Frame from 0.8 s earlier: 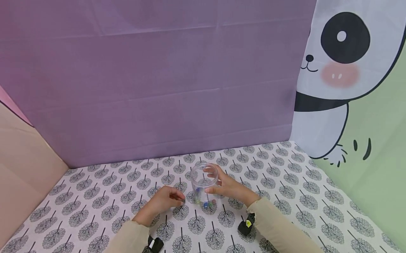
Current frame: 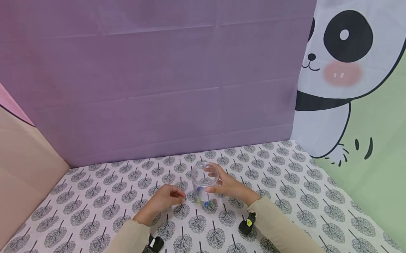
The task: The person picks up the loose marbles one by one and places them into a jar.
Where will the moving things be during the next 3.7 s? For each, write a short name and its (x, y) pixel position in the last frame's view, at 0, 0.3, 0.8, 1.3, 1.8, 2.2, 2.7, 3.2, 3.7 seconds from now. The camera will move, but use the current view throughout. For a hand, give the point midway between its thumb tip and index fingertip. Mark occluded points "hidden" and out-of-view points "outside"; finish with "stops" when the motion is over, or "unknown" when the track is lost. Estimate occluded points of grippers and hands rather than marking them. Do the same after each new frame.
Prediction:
small glass marble: (185, 199) (184, 196) (184, 189) (182, 186) (181, 179) (183, 174) (187, 173) (191, 173) (192, 173)
left hand: (180, 197) (180, 194) (178, 189) (178, 184) (177, 177) (179, 173) (183, 172) (187, 173) (188, 172)

